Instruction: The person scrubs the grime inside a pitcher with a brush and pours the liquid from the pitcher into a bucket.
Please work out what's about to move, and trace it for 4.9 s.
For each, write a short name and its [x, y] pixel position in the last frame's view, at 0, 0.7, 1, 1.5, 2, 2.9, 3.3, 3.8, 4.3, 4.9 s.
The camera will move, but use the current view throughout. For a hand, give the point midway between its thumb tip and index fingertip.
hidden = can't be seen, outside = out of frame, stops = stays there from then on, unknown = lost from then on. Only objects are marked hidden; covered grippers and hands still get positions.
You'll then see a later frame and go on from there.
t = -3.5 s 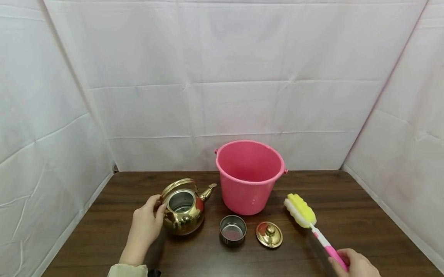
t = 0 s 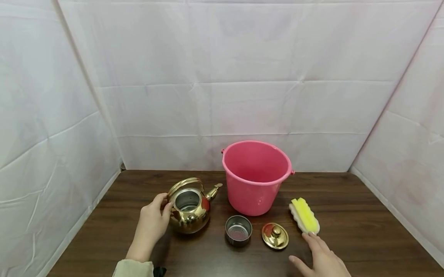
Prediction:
right hand: [294, 241] [269, 234] [261, 232] [250, 226] [245, 224] [231, 212] [225, 209] unknown

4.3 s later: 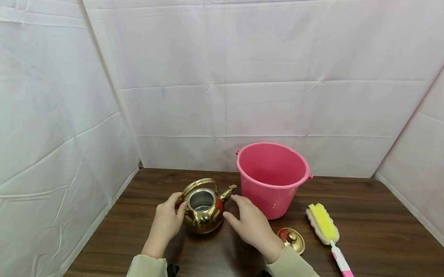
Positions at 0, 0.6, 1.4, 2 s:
right hand: [229, 201] [222, 196] [218, 187] [216, 185]

